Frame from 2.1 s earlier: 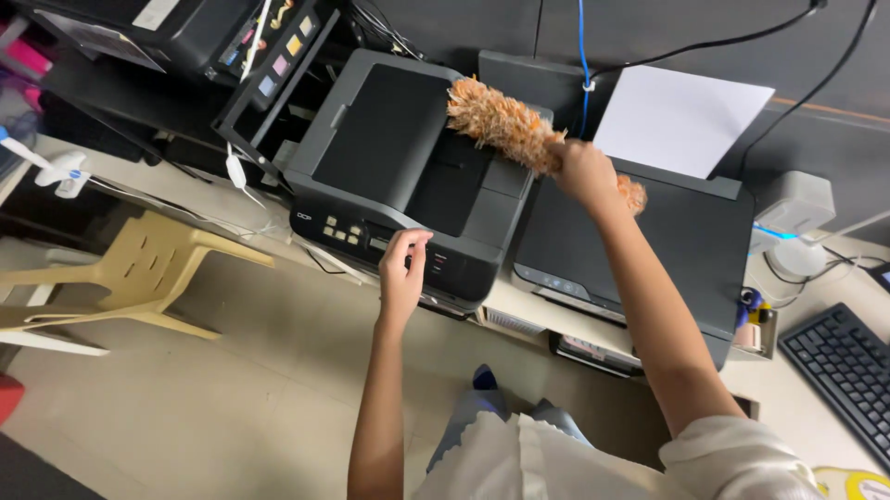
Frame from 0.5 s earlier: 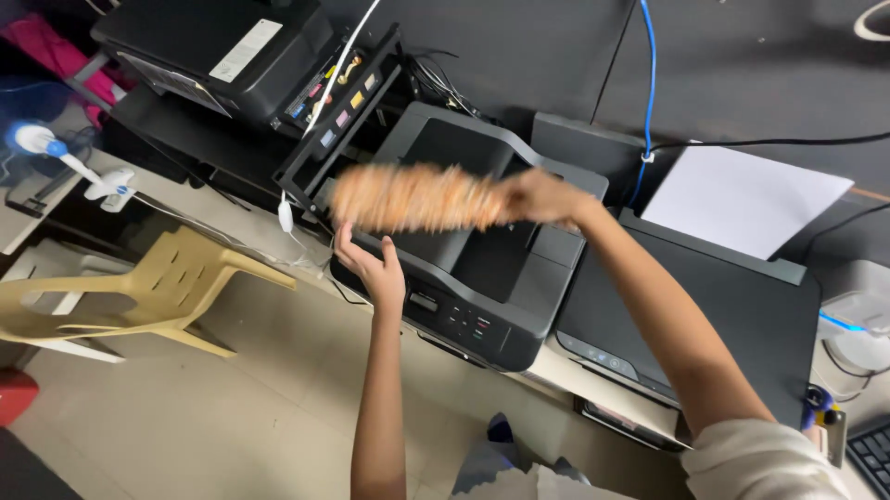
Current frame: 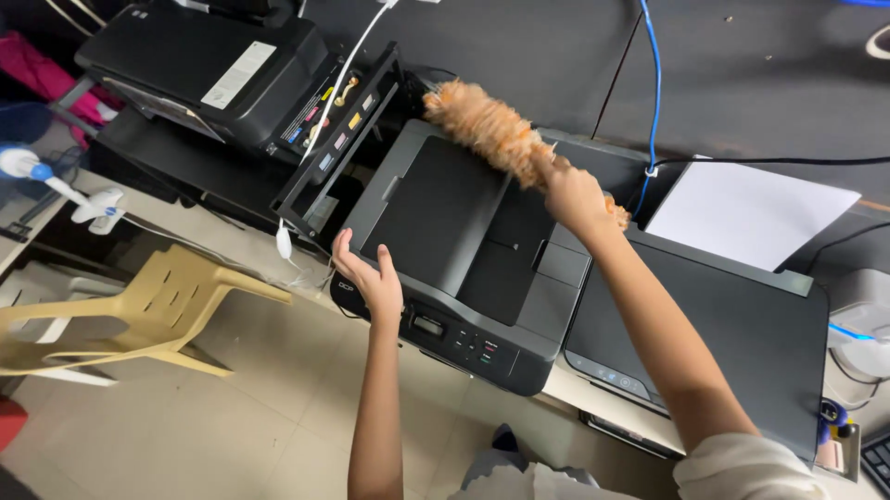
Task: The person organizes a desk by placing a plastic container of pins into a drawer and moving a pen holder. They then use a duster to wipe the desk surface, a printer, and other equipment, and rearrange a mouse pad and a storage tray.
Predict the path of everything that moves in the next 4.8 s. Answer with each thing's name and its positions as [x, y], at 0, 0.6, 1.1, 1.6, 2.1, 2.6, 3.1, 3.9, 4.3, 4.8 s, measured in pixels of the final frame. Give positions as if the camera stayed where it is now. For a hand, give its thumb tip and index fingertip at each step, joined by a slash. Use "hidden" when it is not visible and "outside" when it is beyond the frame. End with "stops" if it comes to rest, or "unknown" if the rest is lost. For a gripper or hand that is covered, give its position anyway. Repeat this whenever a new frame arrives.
orange fluffy duster: [512, 143] [442, 319] [450, 327] [497, 260] [542, 164] [524, 138] [563, 114] [580, 123] [599, 94] [586, 117]
black printer document feeder flap: [434, 211] [434, 211] [434, 211] [434, 211] [434, 211] [458, 178] [534, 200] [545, 211] [537, 204] [441, 164]
left hand: [382, 246]/[347, 229] [329, 296]/[317, 282] [354, 303]/[342, 291] [401, 278]/[391, 264] [440, 254]/[440, 243] [434, 169]/[414, 151] [520, 199]/[495, 143] [545, 260]/[530, 219] [531, 258]/[528, 214] [432, 201]/[415, 194]
right hand: [552, 186]/[537, 154] [519, 344]/[478, 324] [514, 374]/[494, 341] [565, 301]/[547, 274] [584, 221]/[567, 179] [575, 203]/[567, 170] [643, 203]/[636, 157] [601, 170]/[589, 140] [624, 136]/[622, 132] [624, 175]/[619, 142]

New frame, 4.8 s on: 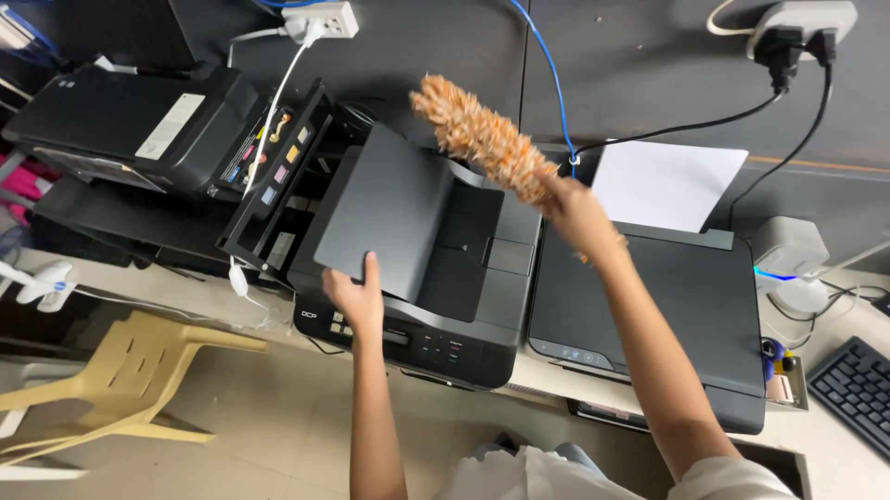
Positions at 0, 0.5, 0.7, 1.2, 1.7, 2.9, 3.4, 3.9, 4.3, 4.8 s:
orange fluffy duster: [503, 153] [463, 199] [442, 305] [436, 376] [456, 417] outside outside outside outside [191, 139]
black printer document feeder flap: [387, 211] [399, 226] stops
left hand: [374, 256]/[358, 250] [359, 277]/[317, 273] [363, 300]/[322, 289] [367, 384]/[343, 373] [430, 465]/[404, 452] outside outside outside [340, 480]/[334, 448] [229, 377]/[236, 348]
right hand: [550, 200]/[537, 171] [516, 251]/[505, 223] [520, 314]/[493, 302] [523, 444]/[498, 408] [518, 455]/[501, 431] outside outside outside outside [272, 186]/[255, 165]

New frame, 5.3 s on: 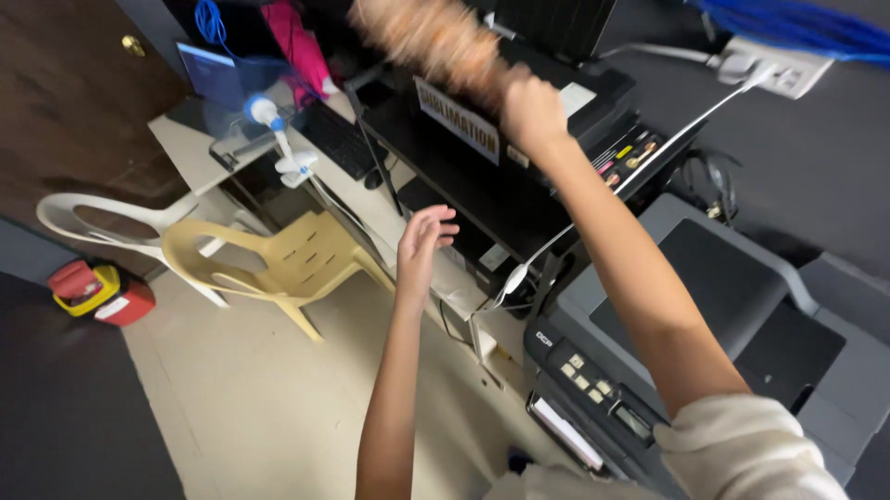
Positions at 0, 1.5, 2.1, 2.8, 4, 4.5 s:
orange fluffy duster: [452, 49] [454, 246] [464, 283] [446, 422] outside outside
left hand: [435, 223]/[444, 211] [440, 291]/[449, 284] [402, 322]/[406, 314] [397, 369]/[407, 380] outside outside
right hand: [501, 103]/[499, 81] [455, 328]/[465, 310] [462, 359]/[473, 342] outside/[467, 472] outside outside

